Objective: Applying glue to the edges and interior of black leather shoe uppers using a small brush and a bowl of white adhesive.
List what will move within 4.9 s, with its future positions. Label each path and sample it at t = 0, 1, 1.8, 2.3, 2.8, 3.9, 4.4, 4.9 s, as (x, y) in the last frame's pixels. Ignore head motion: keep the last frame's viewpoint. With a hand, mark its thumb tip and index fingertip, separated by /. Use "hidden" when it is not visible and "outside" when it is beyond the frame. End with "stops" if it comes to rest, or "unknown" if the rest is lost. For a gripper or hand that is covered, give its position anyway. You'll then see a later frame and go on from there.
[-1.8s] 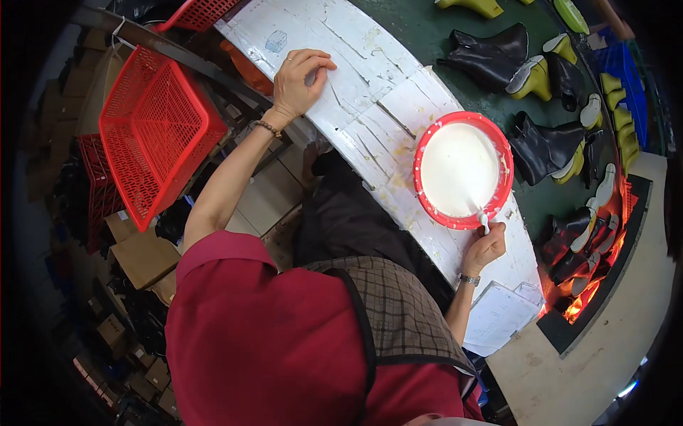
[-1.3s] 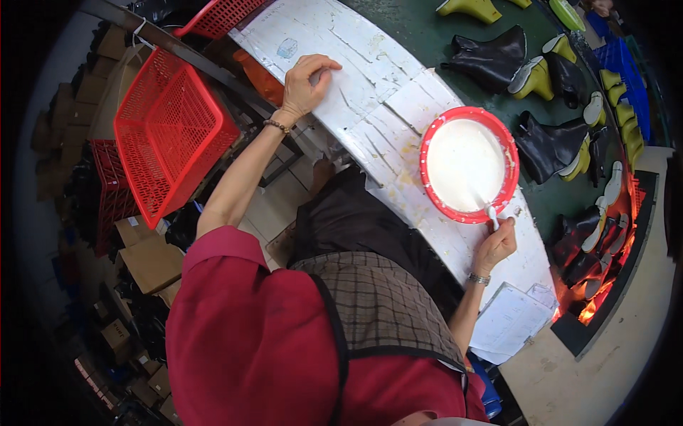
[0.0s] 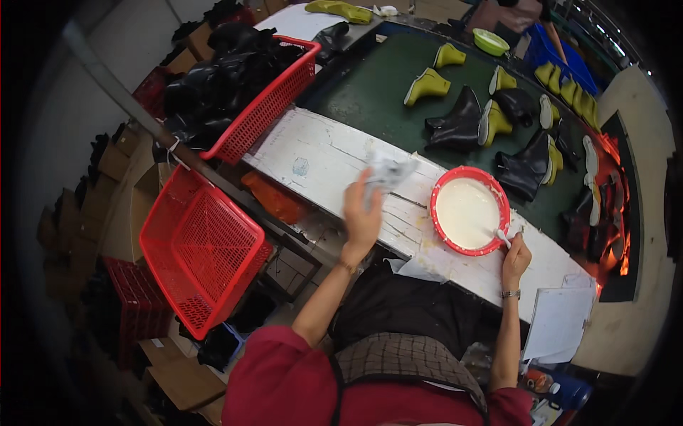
white and purple toothbrush: (504, 237) (507, 248) (492, 236) (482, 211) (472, 218) (489, 220) (501, 216) (480, 230)
stained white cloth: (388, 174) (400, 185) stops
black leather shoe upper: hidden (202, 63) (361, 168) (412, 226) (413, 178) (419, 173) (451, 164) (466, 168)
left hand: (376, 197)/(363, 175) (205, 85)/(194, 81) (363, 154)/(354, 136) (401, 202)/(397, 196) (400, 161)/(394, 157) (370, 199)/(372, 155) (421, 201)/(392, 151) (425, 181)/(425, 148)
right hand: (518, 234)/(506, 246) (520, 247)/(512, 253) (503, 246)/(506, 244) (496, 219)/(498, 211) (485, 225)/(489, 216) (497, 232)/(501, 223) (504, 228)/(513, 218) (490, 242)/(493, 235)

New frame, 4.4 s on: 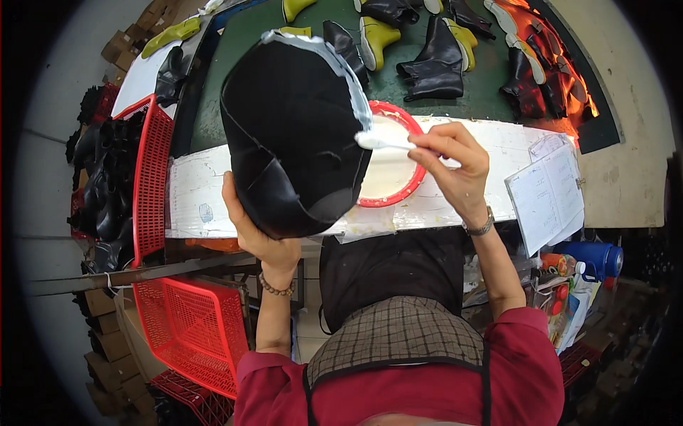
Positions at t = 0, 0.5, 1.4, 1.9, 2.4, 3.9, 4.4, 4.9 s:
white and purple toothbrush: (399, 145) (385, 173) (392, 144) (367, 167) (403, 152) (452, 111) (449, 106) (424, 157)
black leather shoe upper: (296, 136) (319, 125) (316, 200) (371, 223) (311, 199) (333, 12) stops
black leather shoe upper: hidden hidden hidden hidden hidden (101, 141) (146, 156) (250, 189)
left hand: (296, 192)/(222, 178) (289, 167)/(256, 143) (268, 201)/(270, 167) (316, 238)/(324, 213) (263, 217)/(258, 190) (112, 158)/(88, 159) (135, 214)/(128, 176) (231, 188)/(215, 166)
right hand: (411, 154)/(414, 138) (404, 180)/(404, 169) (412, 143)/(411, 134) (388, 157)/(388, 144) (420, 153)/(422, 140) (450, 127)/(449, 126) (451, 124)/(448, 123) (440, 162)/(442, 158)

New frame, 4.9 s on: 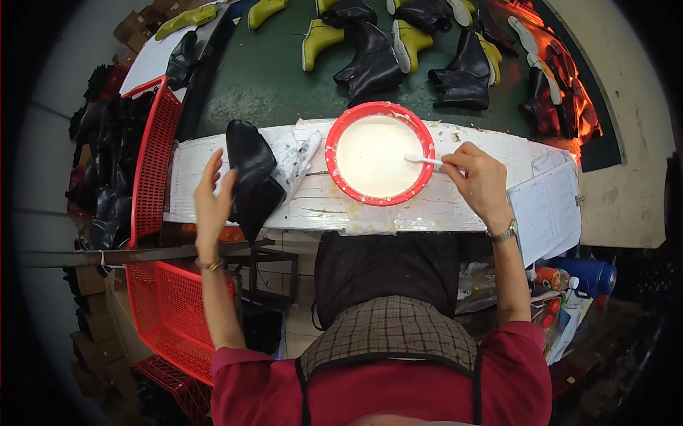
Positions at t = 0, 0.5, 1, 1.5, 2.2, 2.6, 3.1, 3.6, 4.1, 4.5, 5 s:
white and purple toothbrush: (429, 161) (431, 163) (385, 135) (421, 145) (418, 156) (417, 161) (426, 154) (371, 165) (404, 140) (385, 186) (422, 154)
black leather shoe upper: (253, 178) (254, 176) (341, 237) (342, 220) (308, 184) (258, 154) (260, 149) (303, 140) (331, 142) (332, 120) (289, 168)
left hand: (234, 176)/(220, 152) (253, 146)/(221, 128) (354, 194)/(382, 206) (337, 219)/(339, 202) (296, 185)/(293, 182) (261, 148)/(237, 126) (250, 195)/(241, 150) (292, 194)/(262, 156) (308, 196)/(279, 154) (300, 170)/(280, 131) (247, 205)/(248, 185)
right hand: (444, 167)/(447, 163) (442, 174)/(444, 169) (385, 180)/(388, 132) (424, 166)/(428, 148) unknown

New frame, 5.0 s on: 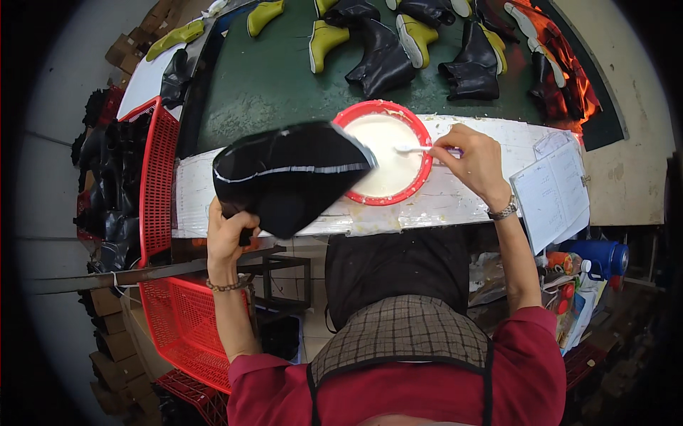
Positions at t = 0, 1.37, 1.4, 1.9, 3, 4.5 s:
white and purple toothbrush: (423, 149) (369, 150) (366, 149) (396, 138) (460, 112) (426, 151)
black leather shoe upper: (290, 176) (357, 229) (361, 231) (262, 201) (260, 64) (308, 86)
left hand: (253, 216)/(252, 196) (297, 245)/(317, 208) (301, 246)/(319, 211) (265, 227)/(278, 184) (267, 91)/(265, 81) (259, 172)/(252, 154)
right hand: (437, 148)/(439, 143) (392, 145)/(394, 138) (388, 144)/(389, 136) (412, 139)/(412, 129) (464, 130)/(459, 131) (440, 153)/(441, 147)

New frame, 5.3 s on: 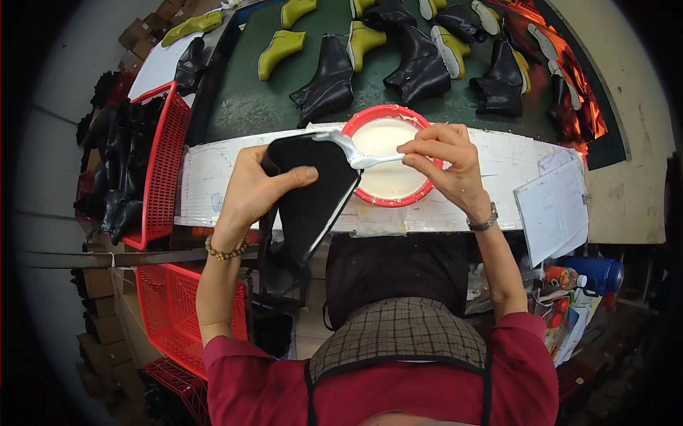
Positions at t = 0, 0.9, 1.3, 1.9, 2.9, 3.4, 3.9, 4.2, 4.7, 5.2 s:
white and purple toothbrush: (388, 159) (430, 155) (440, 155) (424, 137) (430, 154) (427, 177) (389, 167) (394, 171) (403, 172) (438, 182)
black leather shoe upper: (309, 200) (277, 169) (269, 158) (355, 145) (310, 177) (310, 201) (360, 225) (375, 228) (363, 227) (325, 200)
left hand: (315, 175)/(310, 165) (280, 224)/(257, 160) (252, 206)/(246, 162) (330, 203)/(311, 171) (264, 209)/(266, 182) (257, 226)/(262, 206) (298, 235)/(305, 203) (313, 237)/(329, 199) (302, 237)/(307, 203) (271, 222)/(275, 199)
right hand: (406, 161)/(404, 152) (443, 163)/(447, 158) (448, 164)/(451, 161) (434, 148)/(437, 140) (445, 156)/(447, 151) (441, 174)/(442, 164) (417, 167)/(415, 154) (419, 170)/(421, 159) (422, 171)/(422, 153) (451, 182)/(455, 170)

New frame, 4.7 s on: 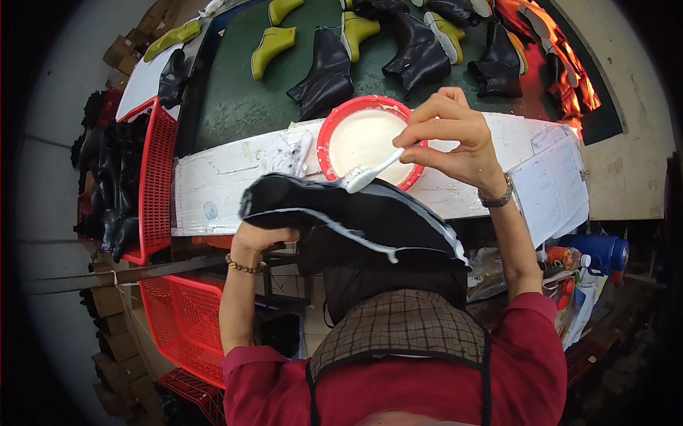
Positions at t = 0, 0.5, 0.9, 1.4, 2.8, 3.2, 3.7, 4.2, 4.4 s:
white and purple toothbrush: (384, 165) (425, 171) (385, 115) (459, 92) (473, 118) (471, 120) (427, 148) (427, 163) (430, 154)
black leather shoe upper: (352, 224) (312, 199) (323, 181) (264, 139) (316, 15) stops
black leather shoe upper: hidden hidden hidden hidden (102, 152) (176, 141) (250, 182) (244, 175) (267, 191)
left hand: (294, 238)/(296, 203) (262, 226)/(264, 202) (276, 221)/(278, 196) (245, 198)/(244, 173) (103, 161)/(105, 157) (154, 185)/(147, 176) (226, 207)/(220, 184) (239, 167)/(214, 145) (255, 182)/(258, 176)
right hand: (404, 161)/(402, 143) (439, 169)/(441, 157) (392, 186)/(403, 110) (445, 136)/(460, 101) (462, 154)/(477, 116) (464, 147)/(475, 121) (443, 152)/(446, 148) (443, 169)/(445, 165) (445, 161)/(445, 155)

